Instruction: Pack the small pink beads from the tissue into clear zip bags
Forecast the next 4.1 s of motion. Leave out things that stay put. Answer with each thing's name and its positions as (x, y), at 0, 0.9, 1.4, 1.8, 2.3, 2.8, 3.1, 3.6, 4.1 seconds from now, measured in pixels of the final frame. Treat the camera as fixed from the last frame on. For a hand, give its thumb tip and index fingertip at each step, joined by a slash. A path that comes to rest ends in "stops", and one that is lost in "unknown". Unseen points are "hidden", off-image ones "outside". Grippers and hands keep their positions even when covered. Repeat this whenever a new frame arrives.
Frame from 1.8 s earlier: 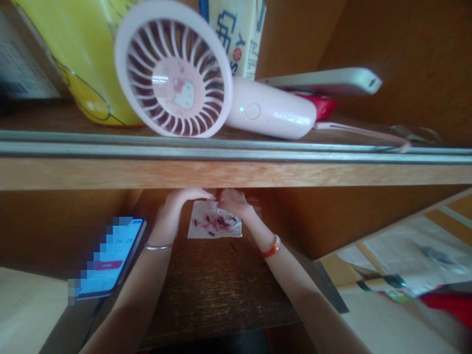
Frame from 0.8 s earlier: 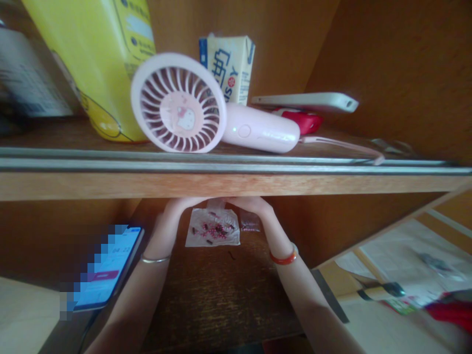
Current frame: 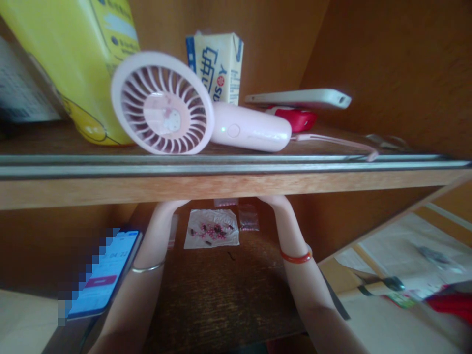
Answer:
clear zip bag with pink beads: (226, 203) (229, 201) (225, 201) (224, 202) (229, 204) (228, 202) (232, 202) (233, 209) (251, 216)
right hand: (235, 180)/(231, 174) (248, 178)/(246, 158) (244, 179)/(239, 159) (236, 185)/(236, 165) (236, 184)/(235, 175) (237, 181)/(237, 173) (239, 179)/(240, 172) (237, 190)/(232, 191) (250, 201)/(246, 201)

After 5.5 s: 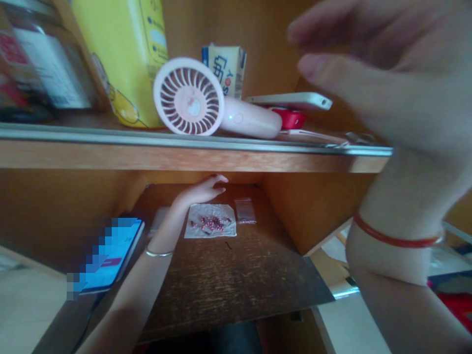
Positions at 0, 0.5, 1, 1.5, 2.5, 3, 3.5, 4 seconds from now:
pink handheld fan: (212, 105) (213, 106) (256, 64) (279, 176) (292, 237) (306, 241) (297, 244) (307, 244)
left hand: (225, 188)/(228, 184) (208, 179)/(212, 175) (203, 172)/(203, 173) (212, 177)/(217, 173) (259, 232)/(259, 223) (301, 257)/(299, 245) (291, 262)/(294, 251) (286, 264)/(289, 254)
right hand: (294, 85)/(275, 58) (255, 125)/(244, 123) (310, 111)/(289, 87) unknown

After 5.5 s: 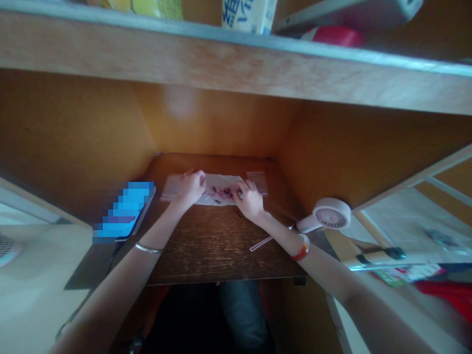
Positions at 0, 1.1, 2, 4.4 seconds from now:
clear zip bag: (171, 187) (183, 185) (179, 175) (205, 174)
left hand: (203, 180)/(205, 179) (174, 182)/(169, 171) (167, 164)/(170, 163) (185, 160)/(187, 164)

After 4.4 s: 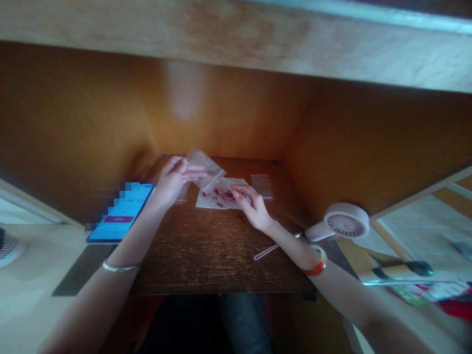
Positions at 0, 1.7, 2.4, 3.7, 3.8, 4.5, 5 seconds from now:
pink handheld fan: (339, 223) (265, 166) (96, 185) (92, 187) stops
clear zip bag: (204, 170) hidden (235, 173) (231, 174) (230, 175) (233, 192) (232, 194)
left hand: (185, 160)/(188, 164) (273, 189)/(264, 184) (127, 196)/(109, 211) (146, 203)/(132, 215) (180, 197)/(171, 202) (237, 211)/(232, 219) (240, 213)/(232, 220)
right hand: (234, 193)/(229, 190) (245, 179)/(242, 188) (243, 184)/(242, 190) (241, 185)/(239, 193) (240, 185)/(239, 195) (232, 196)/(234, 213) (229, 205)/(232, 211)

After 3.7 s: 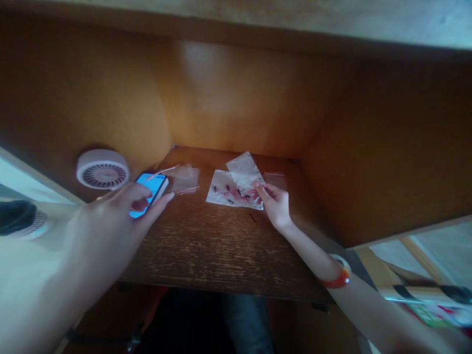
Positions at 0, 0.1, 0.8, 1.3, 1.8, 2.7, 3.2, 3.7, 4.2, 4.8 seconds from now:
clear zip bag: (245, 171) (244, 172) (247, 191) (245, 193) (246, 194) (265, 188) (257, 197) (240, 218) (234, 210) (216, 188)
left hand: (158, 197)/(144, 208) (192, 193)/(183, 197) (249, 212)/(244, 219) (253, 214)/(244, 221) (245, 204)/(242, 219) (293, 218)/(285, 168) (277, 218)/(265, 187) (253, 233)/(240, 203) (244, 220)/(237, 201) (229, 195)/(225, 179)
right hand: (255, 184)/(251, 192) (255, 184)/(252, 194) (245, 195)/(246, 213) (242, 205)/(244, 211) (247, 203)/(250, 211) (274, 193)/(276, 206) (263, 194)/(273, 193) (240, 225)/(235, 210) (241, 211)/(240, 213) (234, 184)/(233, 183)

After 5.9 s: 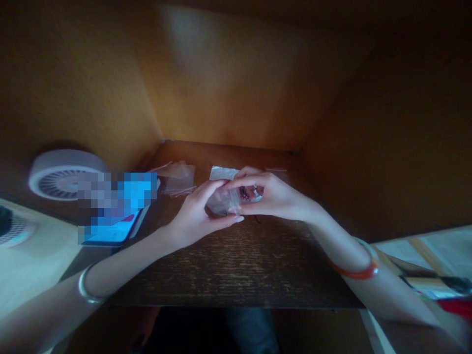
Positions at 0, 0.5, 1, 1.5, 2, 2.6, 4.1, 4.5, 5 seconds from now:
clear zip bag: (223, 201) (210, 180) (199, 177) (196, 171) (207, 189) (212, 185) (200, 182) (204, 182) (215, 183)
left hand: (238, 217)/(231, 185) (220, 186)/(210, 170) (214, 180)/(206, 168) (208, 175)/(200, 162) (224, 193)/(217, 179) (221, 191)/(216, 175) (212, 181)/(204, 166) (215, 185)/(208, 165) (223, 194)/(219, 167)
right hand: (235, 212)/(222, 193) (231, 182)/(228, 178) (219, 199)/(212, 198) (219, 197)/(214, 194) (221, 194)/(216, 195) (232, 182)/(224, 176) (223, 192)/(220, 183) (221, 195)/(216, 194) (222, 196)/(216, 195)

